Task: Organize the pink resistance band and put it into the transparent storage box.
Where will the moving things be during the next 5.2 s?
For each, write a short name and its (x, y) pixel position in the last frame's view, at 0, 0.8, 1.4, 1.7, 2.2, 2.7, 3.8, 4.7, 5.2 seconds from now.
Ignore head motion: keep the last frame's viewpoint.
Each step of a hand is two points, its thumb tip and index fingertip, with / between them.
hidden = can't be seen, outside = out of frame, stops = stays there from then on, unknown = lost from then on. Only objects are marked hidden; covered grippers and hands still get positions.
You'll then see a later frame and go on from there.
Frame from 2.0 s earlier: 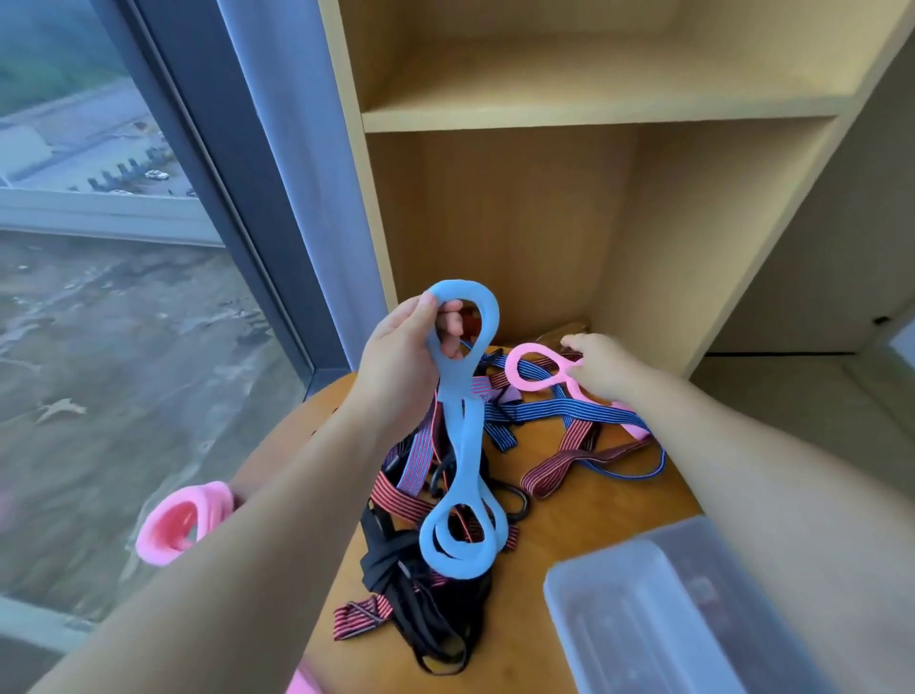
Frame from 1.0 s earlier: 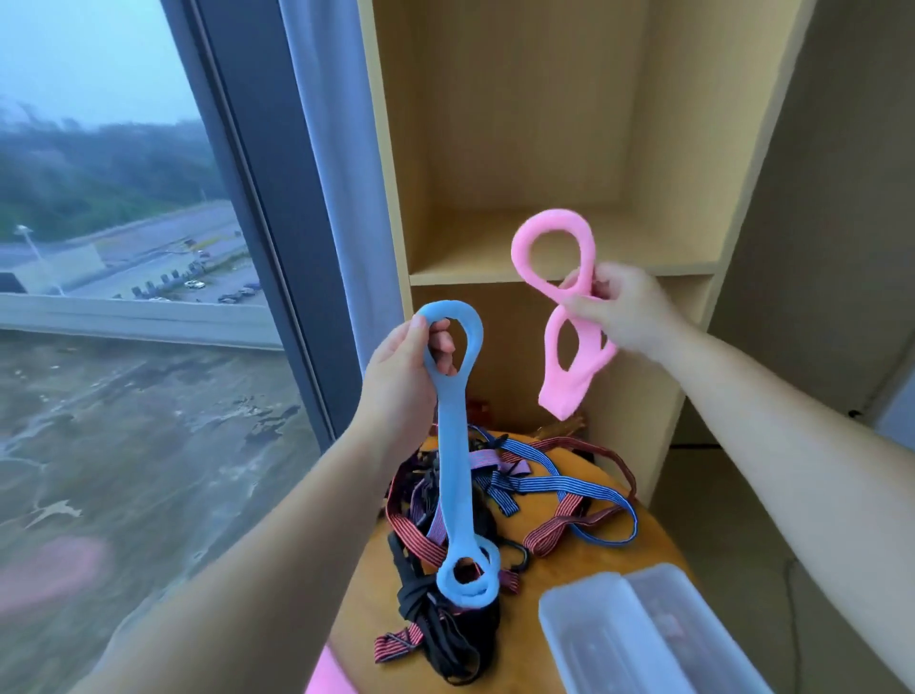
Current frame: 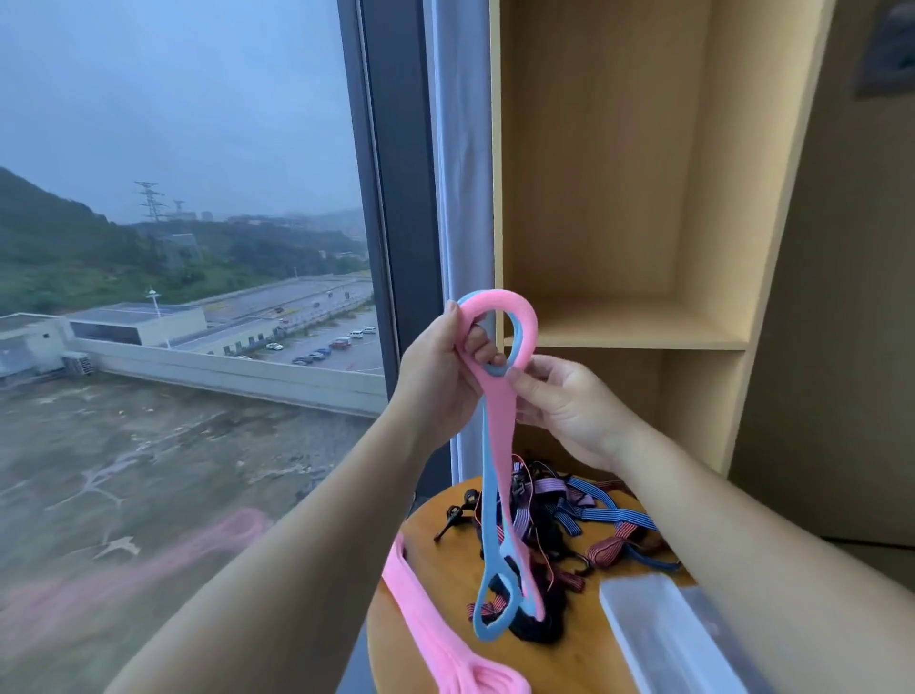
blue figure-eight resistance bands: (488, 472) (438, 493) (477, 580) (460, 603) (451, 623) (457, 628) (449, 595) (454, 602) (441, 583)
pink figure-eight resistance band: (502, 451) (452, 472) (453, 547) (437, 573) (423, 609) (426, 613) (427, 577) (431, 578) (423, 567)
stack of pink resistance bands: (426, 622) (426, 622) (426, 622) (426, 622) (426, 622) (414, 621) (414, 570) (417, 556) (410, 537)
left hand: (453, 303)/(482, 322) (467, 424)/(472, 410) (471, 587)/(485, 597) (457, 625)/(461, 637) (446, 633)/(428, 626) (434, 624)/(409, 614) (414, 530)/(402, 518) (418, 532)/(403, 527) (418, 533)/(409, 520)
right hand: (503, 372)/(489, 374) (442, 325)/(433, 330) (434, 379)/(429, 384) (409, 447)/(412, 457) (381, 528)/(390, 538) (413, 563)/(415, 550) (421, 618)/(441, 605) (428, 630)/(437, 619) (415, 609)/(432, 600)

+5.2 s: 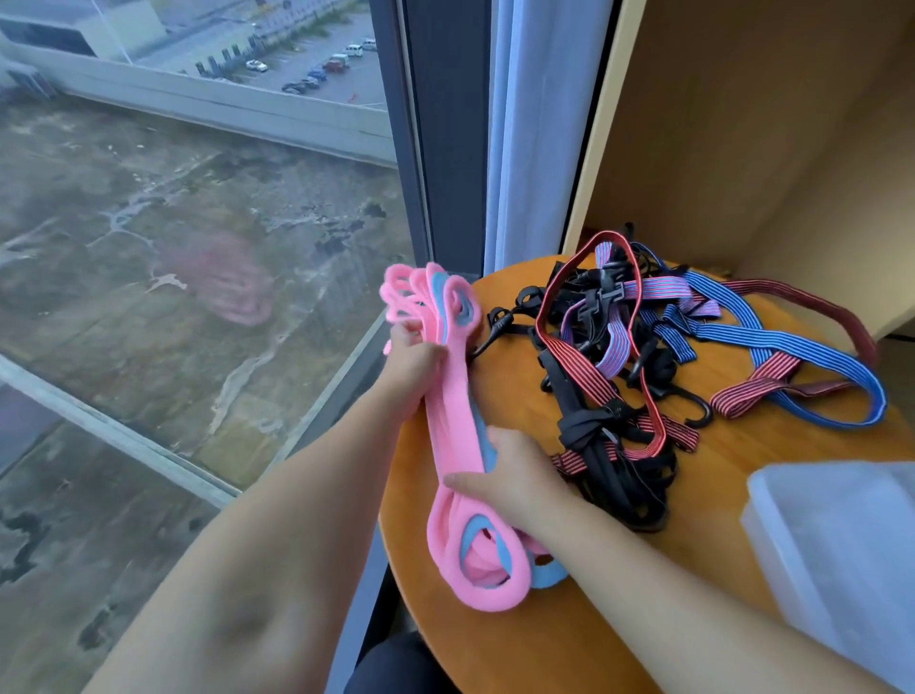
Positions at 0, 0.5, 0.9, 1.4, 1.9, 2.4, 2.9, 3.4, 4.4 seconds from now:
blue figure-eight resistance bands: (482, 436) (494, 474) (488, 459) (509, 488) stops
pink figure-eight resistance band: (456, 422) (462, 432) (465, 445) (498, 503) stops
stack of pink resistance bands: (436, 422) (439, 442) (442, 460) (439, 433) stops
bundle of black straps: (598, 436) (598, 436) (598, 448) (691, 412) outside outside (802, 392) (640, 395) (584, 341)
red and black striped strap: (579, 369) (579, 369) (579, 369) (579, 369) (579, 369) (579, 369) (579, 369) (579, 369) (709, 240)
left hand: (445, 354)/(430, 328) (450, 349)/(429, 344) (450, 390)/(432, 366) (626, 396)/(618, 351) (783, 294)/(788, 295) outside (724, 273)/(709, 261) (666, 261)/(635, 275) (567, 288)/(557, 296)
right hand: (443, 473)/(468, 454) (492, 436)/(500, 435) (574, 452)/(577, 393) (638, 376)/(645, 378) outside outside (883, 286)/(856, 256) (674, 374)/(629, 375) (792, 145)/(779, 168)

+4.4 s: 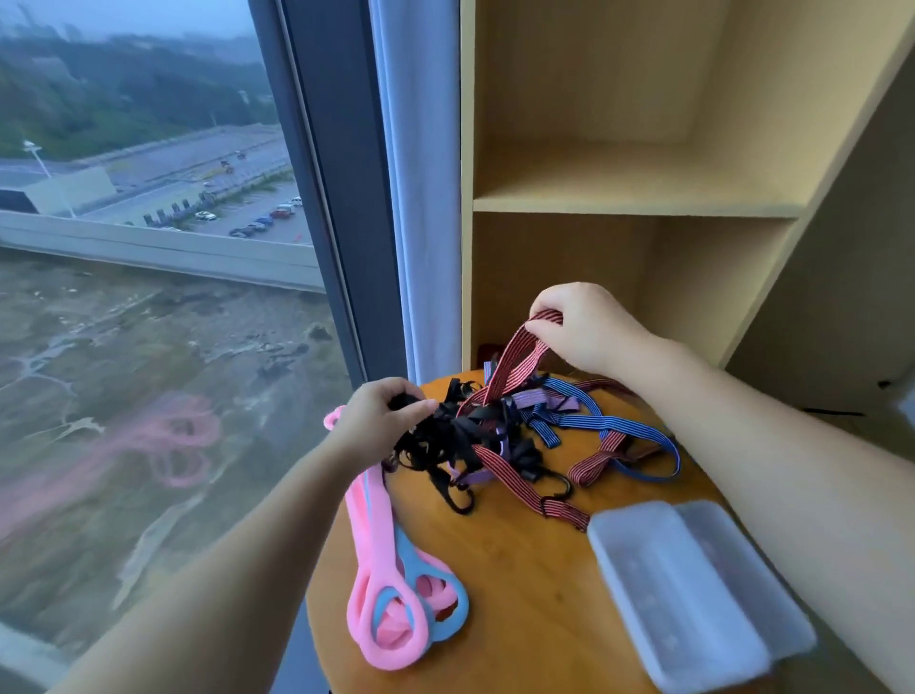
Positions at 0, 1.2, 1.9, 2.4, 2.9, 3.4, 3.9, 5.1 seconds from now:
bundle of black straps: (436, 436) (452, 498) stops
red and black striped strap: (515, 365) (544, 318) (466, 278) (442, 237) (472, 196) (505, 338) (471, 308) (458, 354)
left hand: (432, 403)/(425, 409) (539, 350)/(511, 309) (494, 237)/(478, 239) (440, 107)/(435, 136) (423, 222)/(403, 256) (514, 363)/(517, 363) (484, 320)/(479, 312) (478, 329)/(428, 341)
right hand: (528, 318)/(528, 328) (546, 266)/(547, 281) (408, 77)/(416, 100) (456, 343)/(451, 346) (555, 226)/(541, 242) (508, 326)/(491, 327) (482, 440)/(487, 431) (536, 420)/(533, 402)

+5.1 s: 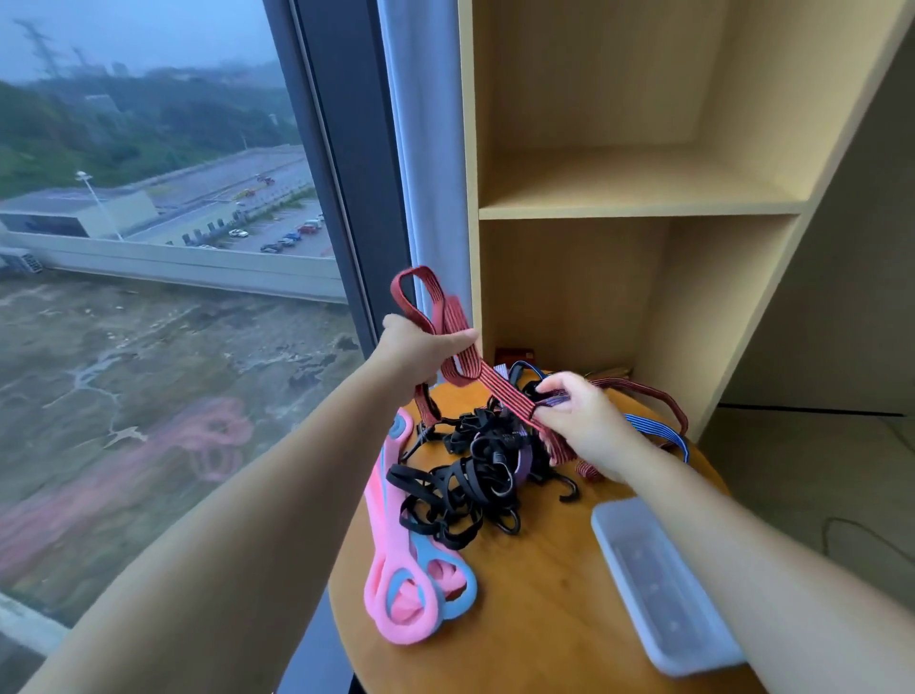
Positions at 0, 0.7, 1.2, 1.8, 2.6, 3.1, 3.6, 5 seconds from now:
red and black striped strap: (460, 351) (486, 387) (493, 389) (518, 367) (529, 424) (497, 499) (506, 502) (481, 500)
red and black striped strap: (650, 393) (650, 393) (650, 393) (650, 393) (650, 393) (650, 393) (597, 461) (636, 414)
left hand: (477, 327)/(433, 340) (476, 325)/(483, 341) (487, 354)/(506, 351) (516, 366)/(524, 338) (521, 259)/(545, 256) (504, 350)/(514, 367) (517, 370)/(527, 385) (548, 363)/(533, 361)
right hand: (536, 412)/(532, 395) (521, 413)/(489, 363) (516, 400)/(479, 363) (517, 348)/(504, 338) (508, 290)/(545, 291) (594, 431)/(586, 419) (604, 463)/(587, 447) (556, 375)/(537, 345)

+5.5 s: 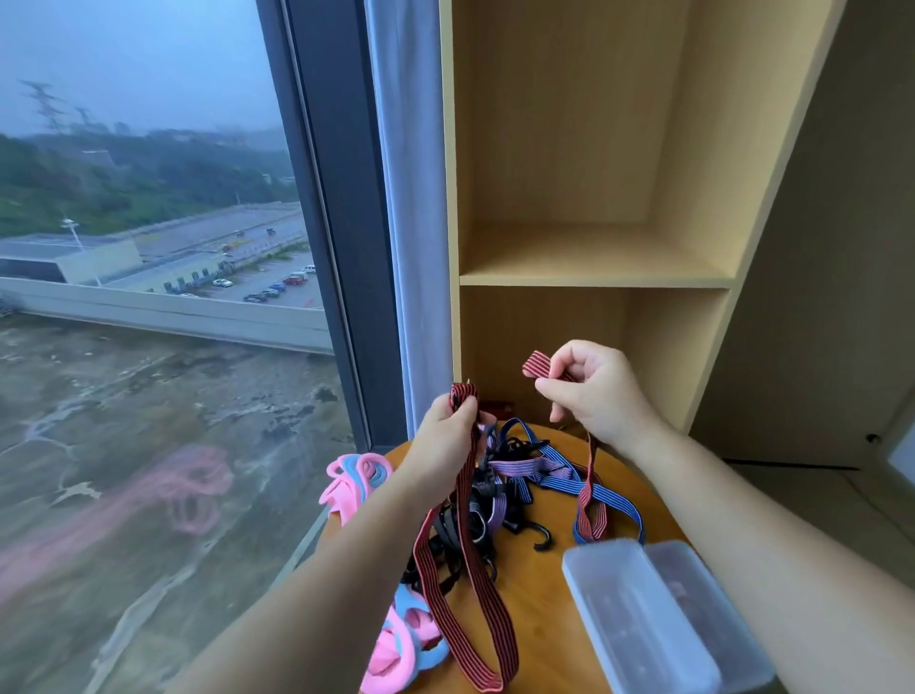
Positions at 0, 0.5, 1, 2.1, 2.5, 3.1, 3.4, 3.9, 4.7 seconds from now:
red and black striped strap: (466, 529) (487, 513) (494, 504) (446, 494) (451, 507) (469, 511) (477, 520) (478, 524) (461, 488)
red and black striped strap: (589, 458) (542, 448) (532, 457) (530, 378) (527, 368) (541, 509) (548, 516) (564, 489) (496, 431)
left hand: (469, 397)/(481, 411) (495, 383)/(500, 382) (506, 365)/(492, 374) (485, 354)/(472, 350) (466, 382)/(457, 384) (472, 417)/(472, 414) (486, 434)/(489, 429) (484, 431)/(481, 428) (466, 364)/(464, 362)
right hand: (542, 383)/(551, 384) (504, 404)/(502, 391) (489, 383)/(488, 416) (521, 402)/(521, 387) (561, 405)/(554, 423) (587, 470)/(581, 459) (568, 461)/(577, 464) (593, 427)/(595, 440) (545, 460)/(535, 433)

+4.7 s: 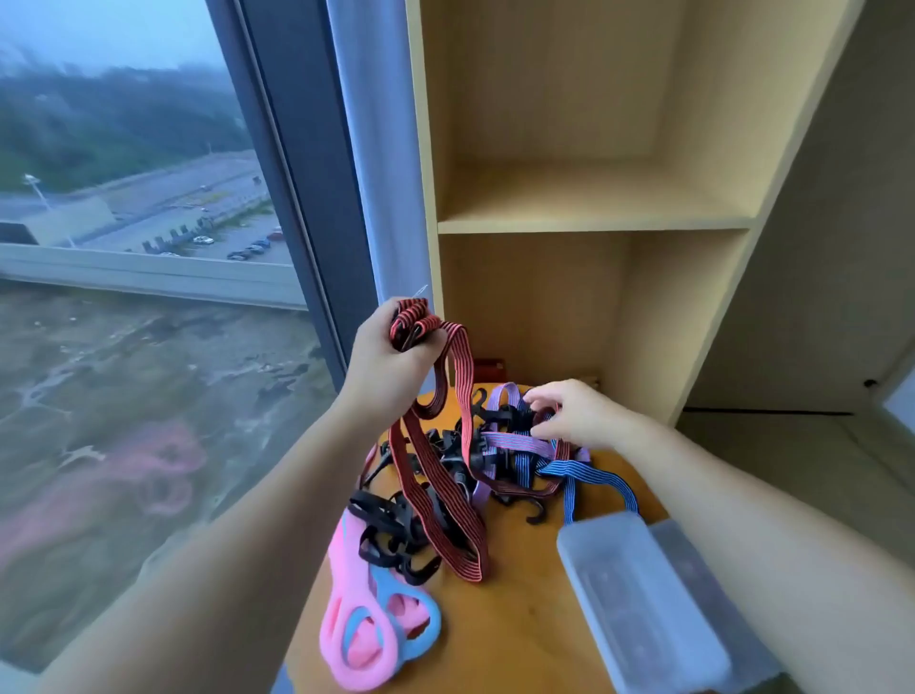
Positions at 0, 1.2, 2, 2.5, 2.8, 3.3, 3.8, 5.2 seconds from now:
red and black striped strap: (436, 479) (446, 533) (288, 464) (332, 512) (248, 425) (285, 468) (373, 516) (398, 538)
red and black striped strap: (469, 429) (492, 319) (463, 346) (424, 310) (405, 256) (431, 341) (540, 465) (476, 575)
left hand: (439, 331)/(435, 330) (489, 376)/(486, 403) (375, 255)/(344, 272) (392, 323)/(375, 323) (258, 240)/(241, 238) (301, 282)/(275, 288) (418, 309)/(411, 316) (407, 289)/(397, 334)
right hand: (537, 432)/(526, 401) (484, 275)/(477, 310) (512, 290)/(467, 263) (487, 305)/(453, 303) (555, 323)/(545, 343) (572, 306)/(547, 326) (506, 320)/(474, 282) (416, 390)/(375, 307)

